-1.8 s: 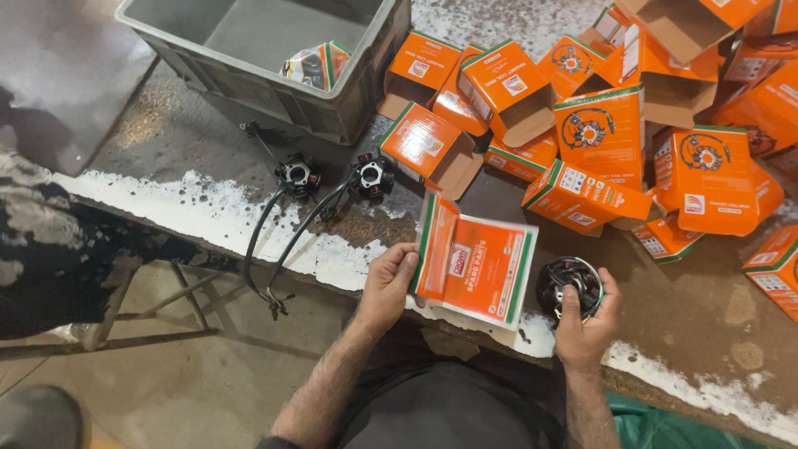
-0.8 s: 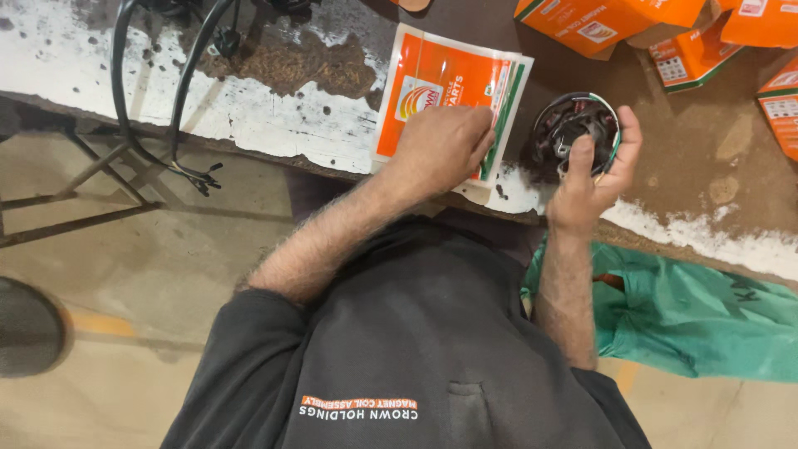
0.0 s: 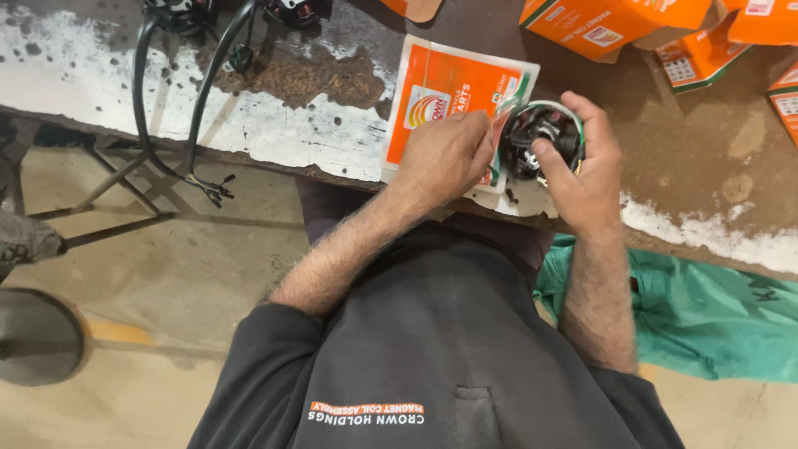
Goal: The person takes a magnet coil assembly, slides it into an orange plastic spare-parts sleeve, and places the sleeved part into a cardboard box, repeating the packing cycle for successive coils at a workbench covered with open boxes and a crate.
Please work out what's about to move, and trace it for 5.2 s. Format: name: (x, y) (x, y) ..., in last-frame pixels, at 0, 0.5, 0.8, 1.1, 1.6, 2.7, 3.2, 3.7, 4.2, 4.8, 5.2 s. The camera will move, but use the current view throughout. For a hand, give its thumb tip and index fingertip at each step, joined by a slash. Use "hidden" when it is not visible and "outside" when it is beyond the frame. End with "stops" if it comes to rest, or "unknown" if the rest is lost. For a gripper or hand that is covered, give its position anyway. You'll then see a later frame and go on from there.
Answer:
black magnet coil with cable: (541, 141) (528, 126) (514, 122) (518, 113) (525, 100) (518, 179) hidden hidden hidden hidden hidden
orange plastic spare-parts sleeve: (459, 112) (459, 106) (449, 124) (454, 118) (457, 101) (503, 204) outside hidden hidden hidden hidden
black magnet coil with cable: (294, 10) (294, 10) (294, 10) (294, 10) (294, 10) (294, 10) (294, 10) (294, 10) (316, 54) (337, 43) (324, 63)
left hand: (491, 136)/(475, 139) (504, 132)/(494, 121) (502, 75)/(494, 65) (504, 70)/(502, 67) (491, 206)/(494, 189) (486, 150)/(485, 150) outside outside (341, 137)/(322, 106) (362, 166)/(339, 133) (365, 167)/(354, 131)
right hand: (538, 142)/(568, 95) (506, 133)/(551, 41) (501, 133)/(562, 26) (502, 114)/outside (488, 116)/(525, 52) (530, 202)/(530, 171) (620, 145)/(628, 134) (579, 163)/(589, 147) (416, 132)/(408, 73) (314, 94)/(284, 84) (370, 66)/(358, 22)

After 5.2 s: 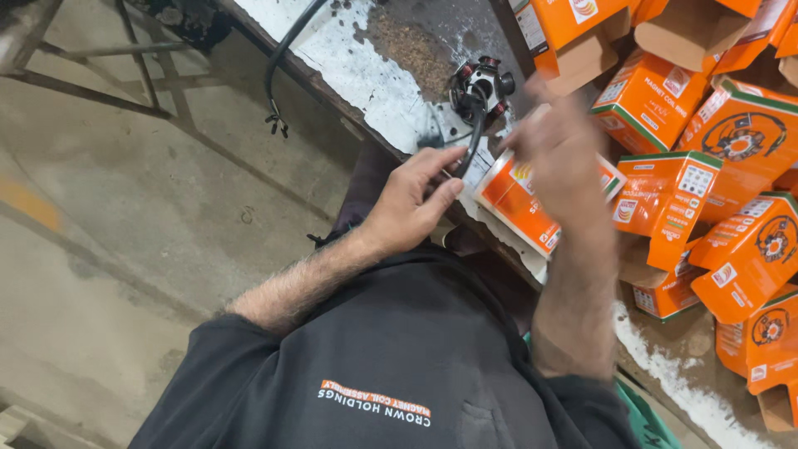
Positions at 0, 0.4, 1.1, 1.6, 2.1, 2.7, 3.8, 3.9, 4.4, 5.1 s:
black magnet coil with cable: (481, 89) (474, 107) (477, 188) (473, 179) (650, 93) (622, 164) (581, 227) (557, 242) (537, 181) (519, 233)
left hand: (455, 187)/(462, 154) (411, 136)/(436, 122) (430, 196)/(472, 168) (440, 185)/(463, 139) (581, 158)/(628, 52) (580, 178)/(624, 123) (595, 224)/(589, 193) (581, 236)/(577, 219) (539, 177)/(532, 132) (530, 257)/(583, 165)
right hand: (523, 115)/(530, 76) (497, 143)/(527, 75) (545, 182)/(513, 151) (586, 237)/(618, 208) outside (647, 204)/(674, 225) (659, 276)/(678, 272) (632, 242)/(648, 234) (548, 220)/(562, 186) (576, 230)/(615, 172)

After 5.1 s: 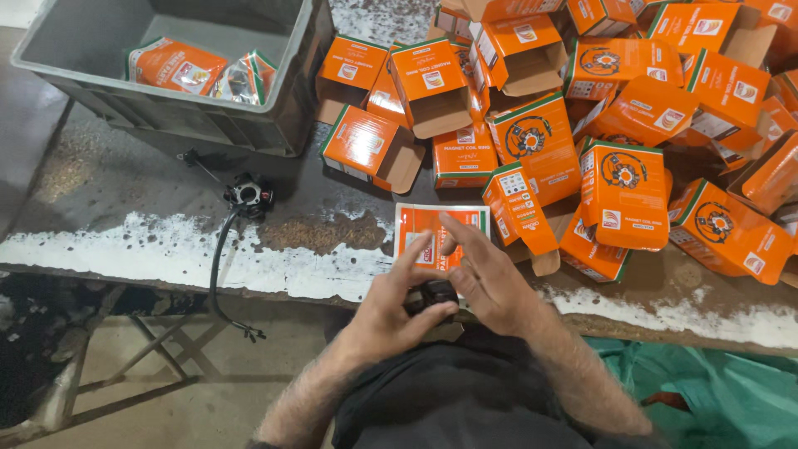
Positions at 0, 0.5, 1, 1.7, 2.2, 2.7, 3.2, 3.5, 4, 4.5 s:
black magnet coil with cable: (430, 299) (426, 246) (445, 253) (553, 205) (512, 264) (517, 274) (528, 273) (499, 262) (493, 259) (473, 262)
orange plastic spare-parts sleeve: (439, 234) (439, 234) (439, 234) (444, 254) (429, 246) (407, 241) (436, 247) (435, 246) (430, 246) (431, 267)
left hand: (447, 311)/(422, 232) (415, 233)/(363, 194) (428, 239)/(424, 206) (485, 327)/(479, 280) (457, 293)/(450, 286) (400, 261)/(409, 267) (466, 269)/(457, 272) (467, 270)/(454, 273) (470, 262)/(457, 258) (469, 227)/(464, 223)
right hand: (453, 273)/(446, 221) (446, 270)/(473, 209) (461, 269)/(486, 213) (557, 202)/(575, 179) (518, 260)/(528, 240) (520, 273)/(538, 248) (535, 274)/(552, 256) (497, 257)/(507, 236) (481, 248)/(500, 193) (463, 241)/(496, 188)

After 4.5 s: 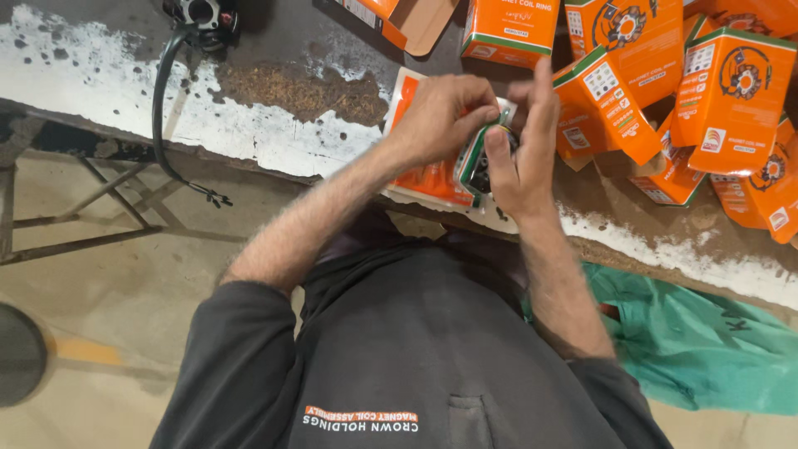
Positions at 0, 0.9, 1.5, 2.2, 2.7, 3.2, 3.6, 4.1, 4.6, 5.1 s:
black magnet coil with cable: (490, 160) (540, 168) (505, 193) hidden hidden hidden hidden hidden hidden hidden
orange plastic spare-parts sleeve: (436, 156) (481, 142) (480, 207) outside hidden hidden hidden hidden hidden hidden
black magnet coil with cable: (202, 15) (202, 15) (202, 15) (202, 15) (202, 15) (309, 109) (349, 143) (337, 144) (346, 161) (335, 131)
left hand: (491, 114)/(487, 107) (454, 252)/(466, 217) (460, 166)/(463, 167) outside outside (310, 166)/(301, 137) (342, 198)/(327, 168) (327, 176)/(299, 143) (350, 167)/(356, 132) (306, 154)/(326, 121)
right hand: (487, 130)/(546, 65) (508, 184)/(565, 143) (507, 213)/(519, 181) (526, 192)/(533, 189) (528, 192)/(532, 180) (484, 183)/(481, 157) (264, 73)/(234, 44) (305, 104)/(302, 70) (335, 110)/(347, 102) (371, 148)/(373, 143)

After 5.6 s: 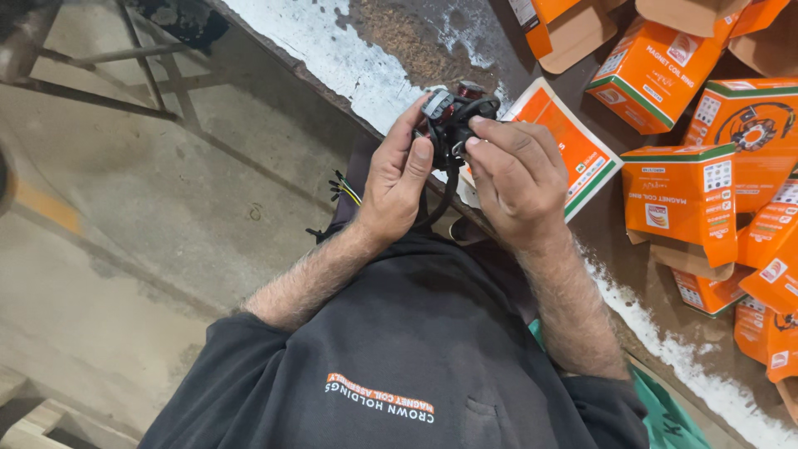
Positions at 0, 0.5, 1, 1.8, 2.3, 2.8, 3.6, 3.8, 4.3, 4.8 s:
black magnet coil with cable: (454, 118) (452, 118) (444, 118) (430, 99) (443, 92) (467, 156) (515, 222) (513, 199) (568, 145) (574, 180)
left hand: (425, 141)/(434, 96) (425, 144)/(431, 94) (420, 143)/(417, 93) (394, 113)/(405, 73) (424, 94)/(423, 62) (437, 101)/(473, 111) (501, 197)/(552, 122) (508, 209)/(546, 113) (585, 124)/(541, 8) (596, 166)/(626, 105)
right hand: (471, 152)/(475, 143) (464, 144)/(475, 143) (451, 148)/(466, 140) (415, 182)/(434, 119) (479, 227)/(494, 208) (491, 182)/(512, 141) (506, 231)/(531, 194) (545, 198)/(591, 121) (580, 198)/(641, 129) (571, 201)/(661, 137)

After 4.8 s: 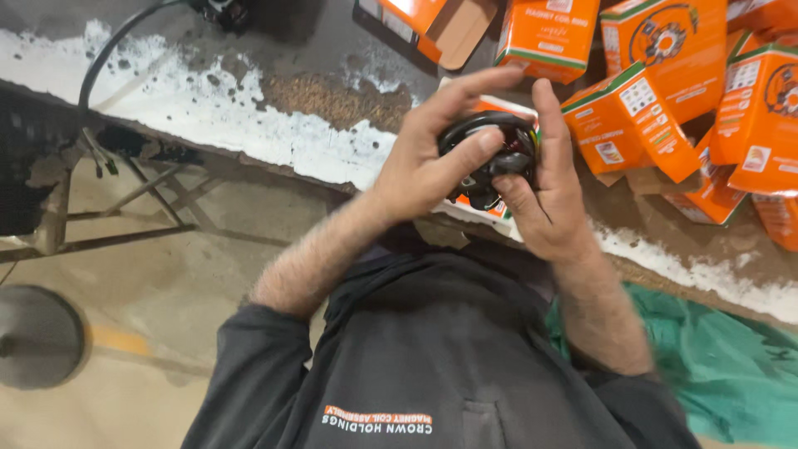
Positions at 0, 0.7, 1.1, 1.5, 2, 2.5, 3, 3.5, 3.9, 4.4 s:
black magnet coil with cable: (487, 156) (535, 184) (566, 186) (566, 184) (573, 182) (557, 171) (545, 183) (556, 201) (544, 200) (542, 175)
orange plastic spare-parts sleeve: (499, 118) (499, 118) (479, 150) (464, 145) (467, 144) (480, 146) stops
left hand: (490, 138)/(499, 75) (515, 229)/(498, 155) (518, 209)/(521, 185) (423, 153)/(435, 149) (494, 169)/(489, 178) (514, 176)/(497, 180) (518, 174)/(502, 175) (512, 182)/(496, 182) (501, 175)/(485, 176) (517, 189)/(501, 187)
right hand: (496, 174)/(545, 88) (560, 171)/(562, 152) (588, 177)/(601, 163) (585, 180)/(599, 164) (593, 177)/(606, 160) (566, 162)/(594, 135) (539, 169)/(570, 115) (560, 185)/(578, 138) (543, 187)/(543, 155) (532, 158)/(581, 97)

